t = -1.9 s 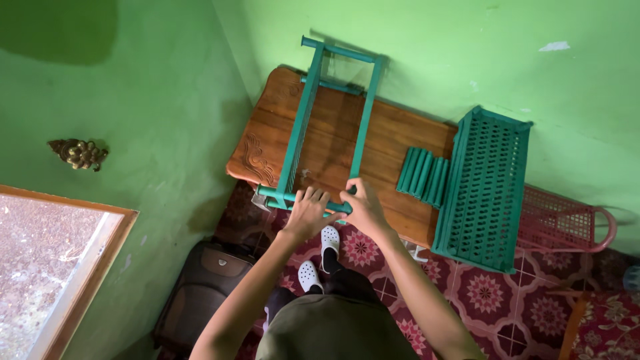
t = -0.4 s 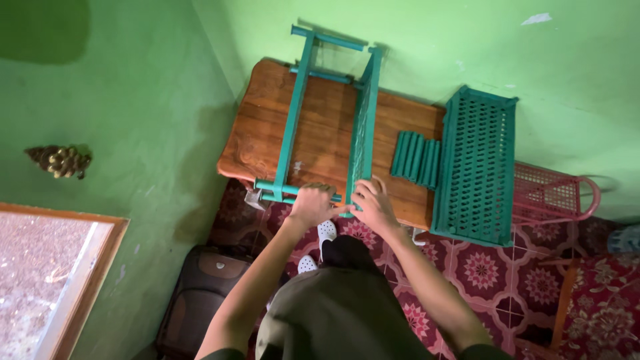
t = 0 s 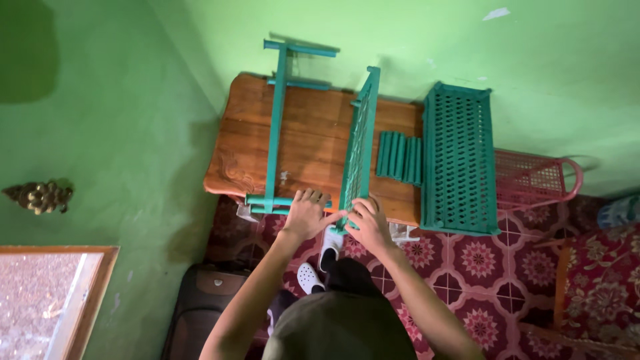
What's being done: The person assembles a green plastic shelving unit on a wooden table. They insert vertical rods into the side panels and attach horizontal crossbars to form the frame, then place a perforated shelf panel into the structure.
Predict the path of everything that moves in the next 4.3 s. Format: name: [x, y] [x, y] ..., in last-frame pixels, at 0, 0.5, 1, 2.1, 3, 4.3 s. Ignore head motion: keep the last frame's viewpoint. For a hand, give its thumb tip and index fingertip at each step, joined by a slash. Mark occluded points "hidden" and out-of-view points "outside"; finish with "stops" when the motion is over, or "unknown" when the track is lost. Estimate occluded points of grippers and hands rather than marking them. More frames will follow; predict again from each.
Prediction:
green perforated shelf panel: [360, 148] [385, 150] [435, 158] [465, 162] [471, 153] [471, 153]
left hand: [345, 215]/[326, 199] [354, 195]/[338, 186] [380, 192]/[377, 189] [423, 196]/[416, 189] [417, 200]/[413, 208] [275, 203]/[276, 178]
right hand: [347, 224]/[351, 217] [363, 231]/[373, 234] [427, 241]/[441, 248] [489, 211]/[497, 201] [466, 203]/[468, 210] [279, 205]/[281, 193]

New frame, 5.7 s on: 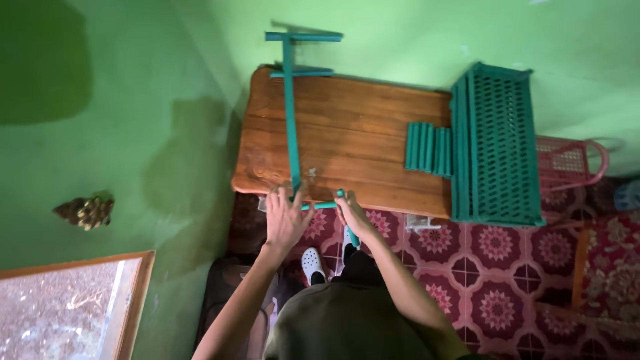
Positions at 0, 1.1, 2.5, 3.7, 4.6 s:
green shelf panel with feet: [292, 118] [293, 124] [293, 124] [298, 117] [316, 76]
green plastic rod: [348, 220] [441, 156] hidden hidden hidden
green plastic rod: [322, 205] [322, 205] [322, 205] [346, 203] [373, 134]
left hand: [314, 201]/[302, 178] [429, 178]/[413, 157] [388, 164]/[384, 165] [321, 189]/[296, 166] [329, 151]/[332, 114]
right hand: [338, 197]/[341, 201] [431, 164]/[440, 158] [399, 151]/[405, 154] [317, 214]/[319, 205] [333, 142]/[340, 129]

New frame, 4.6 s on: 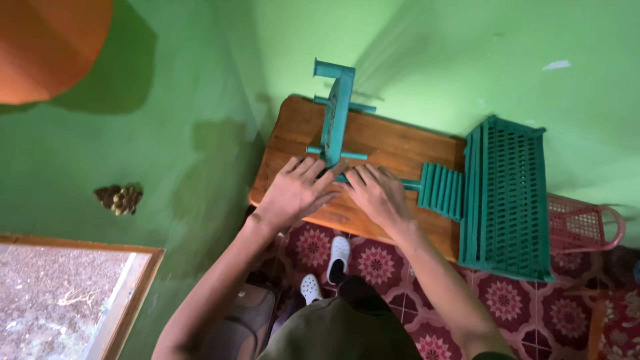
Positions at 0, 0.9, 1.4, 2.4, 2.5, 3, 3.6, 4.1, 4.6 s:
green shelf panel with feet: [336, 120] [343, 67] [339, 63] [323, 95] stops
green plastic rod: [382, 182] [403, 89] [400, 100] [370, 211] [376, 220] [419, 226] [425, 209] [413, 200] [413, 200]
left hand: [336, 192]/[343, 160] [350, 96]/[358, 61] [353, 90]/[348, 49] [371, 236]/[370, 225] [377, 243]/[377, 230] [419, 232]/[420, 227] [426, 221]/[426, 206] [414, 211]/[407, 213] [338, 167]/[309, 163]
right hand: [343, 183]/[351, 172] [349, 93]/[370, 79] [357, 90]/[383, 95] [373, 218]/[376, 211] [380, 227]/[382, 221] [425, 228]/[431, 224] [428, 208]/[439, 204] [432, 199]/[437, 204] [380, 191]/[383, 185]

